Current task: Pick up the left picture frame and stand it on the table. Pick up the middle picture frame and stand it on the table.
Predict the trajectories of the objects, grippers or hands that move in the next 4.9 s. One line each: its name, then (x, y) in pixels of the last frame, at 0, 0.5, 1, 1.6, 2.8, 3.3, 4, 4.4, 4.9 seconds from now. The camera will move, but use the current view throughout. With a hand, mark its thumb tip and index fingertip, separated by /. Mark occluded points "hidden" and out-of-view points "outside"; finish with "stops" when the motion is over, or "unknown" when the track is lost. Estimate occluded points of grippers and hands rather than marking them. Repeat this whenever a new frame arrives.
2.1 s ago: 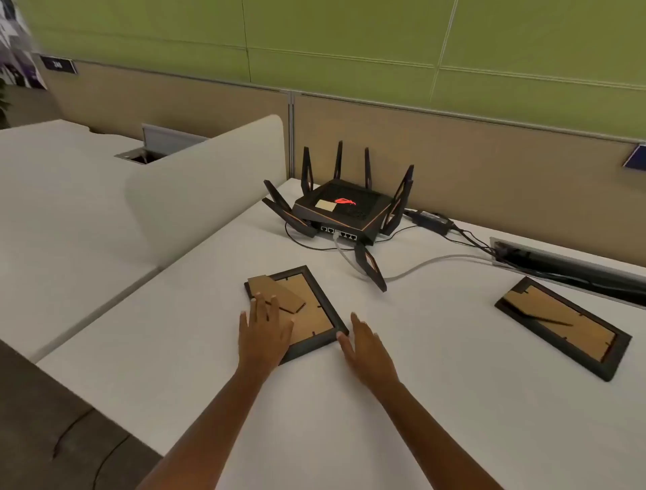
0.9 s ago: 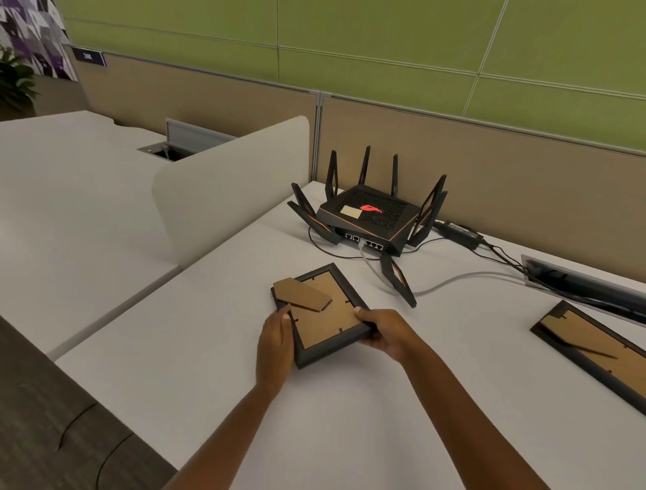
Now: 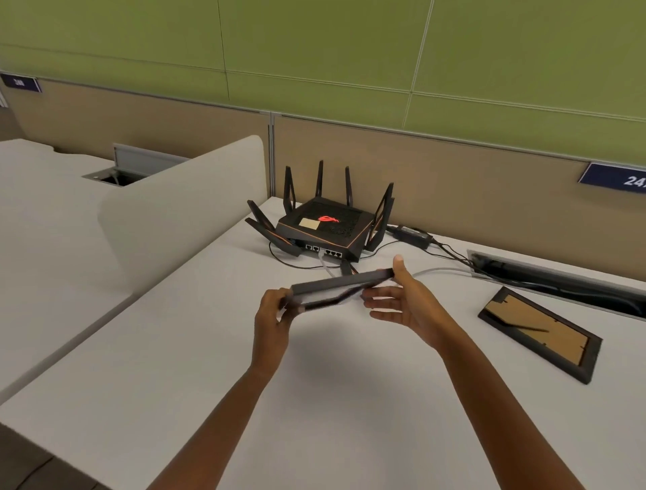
dark wooden picture frame with donut print: (338, 289) (353, 310) (395, 318) (392, 321) (400, 321) stops
left hand: (297, 306)/(295, 297) (332, 321)/(328, 305) (359, 318)/(366, 325) (342, 292)/(375, 302) (407, 304)/(380, 272) (508, 362)/(503, 325) (573, 368)/(511, 337) (544, 362)/(505, 329) (526, 355)/(505, 327)
right hand: (391, 261)/(366, 278) (393, 298)/(388, 294) (437, 300)/(429, 304) (432, 303)/(425, 306) (466, 321)/(456, 317) (537, 358)/(529, 351) (603, 371)/(609, 357) (595, 343)/(600, 334) (604, 344)/(594, 357)

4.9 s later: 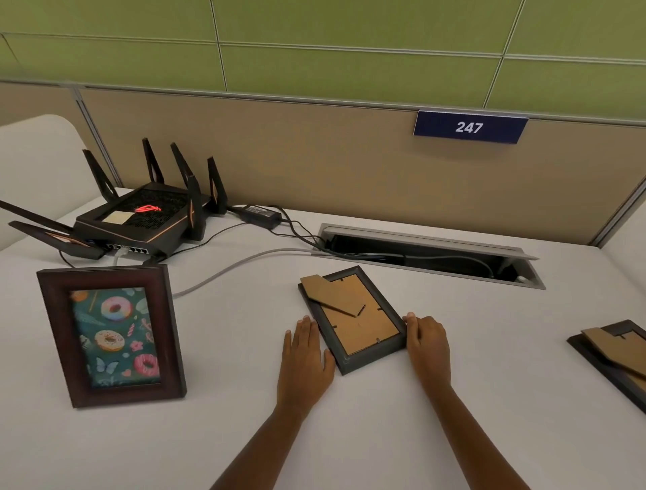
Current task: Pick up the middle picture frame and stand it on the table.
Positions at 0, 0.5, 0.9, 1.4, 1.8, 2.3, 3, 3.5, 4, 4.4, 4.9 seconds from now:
dark wooden picture frame with flower print: (354, 316) (343, 317) (339, 316) (340, 305) (338, 307) (318, 320) (327, 304) (284, 329) (277, 321) (278, 325) (275, 328)
left hand: (325, 343)/(311, 313) (318, 335)/(297, 312) (314, 330)/(293, 309) (286, 302)/(301, 299) (284, 307)/(285, 283) (268, 299)/(279, 293) (237, 321)/(285, 330) (217, 309)/(268, 316) (209, 305)/(255, 307) (209, 312)/(257, 309) (226, 362)/(226, 349)
right hand: (411, 317)/(407, 331) (398, 318)/(388, 346) (379, 328)/(374, 337) (378, 315)/(375, 314) (386, 309)/(379, 317) (367, 313)/(364, 310) (361, 319)/(353, 313) (317, 340)/(314, 328) (308, 335)/(308, 320) (309, 337)/(309, 322) (317, 381)/(333, 348)

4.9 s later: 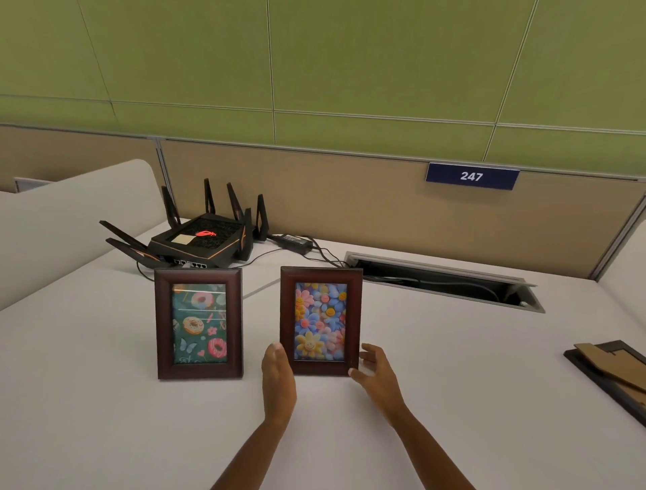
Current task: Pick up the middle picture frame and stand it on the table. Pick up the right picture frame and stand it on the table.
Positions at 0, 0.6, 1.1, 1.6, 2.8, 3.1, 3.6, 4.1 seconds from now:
dark wooden picture frame with Happy Birthday print: (616, 374) (616, 374) (616, 374) (616, 374) (642, 400) (638, 404) outside (597, 360)
left hand: (279, 347)/(275, 342) (376, 418)/(338, 379) (440, 393)/(418, 365) (542, 397)/(518, 370) outside/(596, 381) (635, 404)/(581, 373) (588, 374)/(601, 359) (547, 350)/(550, 338)
right hand: (348, 371)/(360, 347) (401, 393)/(409, 371) (495, 413)/(507, 396) (624, 427)/(633, 417) outside outside outside outside/(636, 375)

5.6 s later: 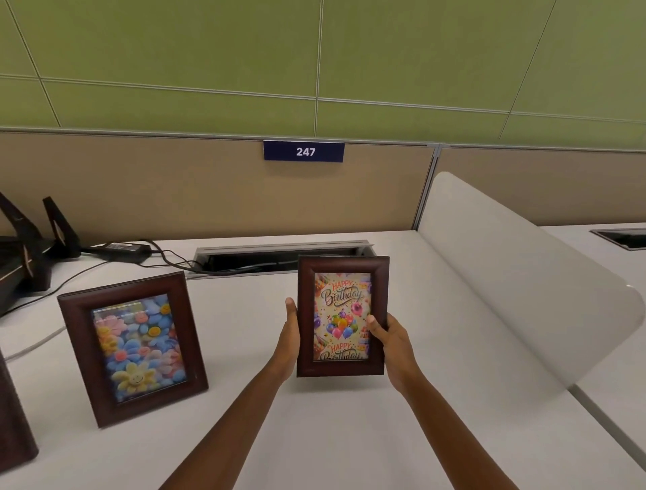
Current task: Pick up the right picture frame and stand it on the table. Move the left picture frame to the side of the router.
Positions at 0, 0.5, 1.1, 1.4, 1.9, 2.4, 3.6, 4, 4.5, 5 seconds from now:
dark wooden picture frame with donut print: (10, 424) (10, 424) (10, 424) (10, 424) (10, 424) (10, 424) (10, 424) outside stops
dark wooden picture frame with Happy Birthday print: (342, 316) (328, 315) stops
left hand: (294, 302)/(321, 304) (283, 303)/(306, 304) (280, 321)/(300, 323) (275, 345)/(271, 339) (269, 397)/(261, 364) (236, 425)/(232, 384) outside outside outside outside
right hand: (366, 316)/(363, 311) (351, 316)/(347, 309) (349, 334)/(354, 321) (363, 352)/(372, 339) (367, 382)/(377, 359) (340, 408)/(355, 384) (4, 422)/(44, 379) outside/(42, 394) (4, 412)/outside outside

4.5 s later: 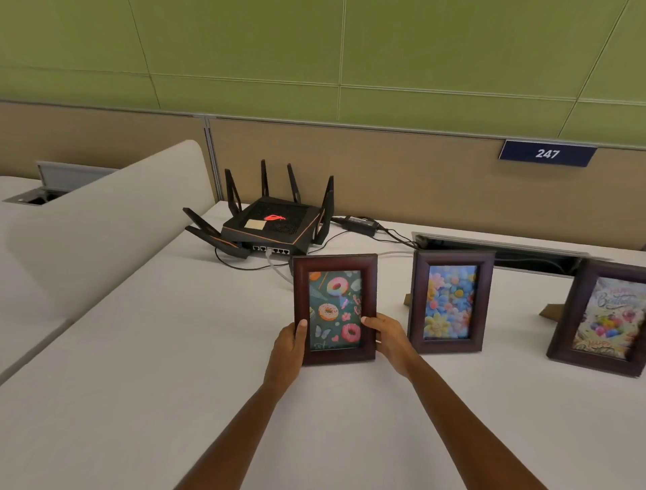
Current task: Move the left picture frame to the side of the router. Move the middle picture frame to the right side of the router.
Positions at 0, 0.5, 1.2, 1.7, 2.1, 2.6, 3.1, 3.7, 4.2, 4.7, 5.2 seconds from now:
dark wooden picture frame with donut print: (335, 309) (338, 309) (235, 272) (168, 261) (164, 248) stops
left hand: (304, 322)/(309, 325) (305, 328)/(303, 327) (215, 295)/(217, 294) (154, 286)/(158, 290) (148, 272)/(152, 277) (150, 275)/(147, 272) (148, 303)/(126, 294) (192, 322)/(169, 311) (320, 298)/(300, 278) (403, 299)/(378, 277) (421, 307)/(410, 302)
right hand: (360, 322)/(356, 319) (353, 320)/(343, 315) (263, 282)/(256, 272) (199, 271)/(193, 267) (192, 260)/(186, 255) (187, 265)/(193, 258) (210, 300)/(223, 281) (244, 315)/(255, 293) (339, 289)/(346, 262) (455, 282)/(466, 259) (468, 304)/(479, 297)

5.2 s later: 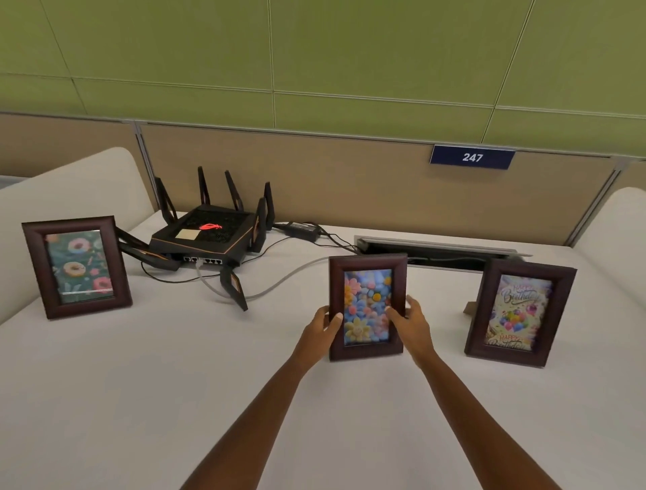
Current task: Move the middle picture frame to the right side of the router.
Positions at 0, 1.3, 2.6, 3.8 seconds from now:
dark wooden picture frame with flower print: (367, 307) (364, 262) (362, 256) (361, 253)
left hand: (340, 313)/(333, 308) (335, 275)/(337, 274) (330, 286)/(327, 276) (334, 323)/(321, 305)
right hand: (387, 308)/(402, 299) (377, 275)/(372, 265) (372, 272)/(371, 266) (390, 329)/(388, 311)

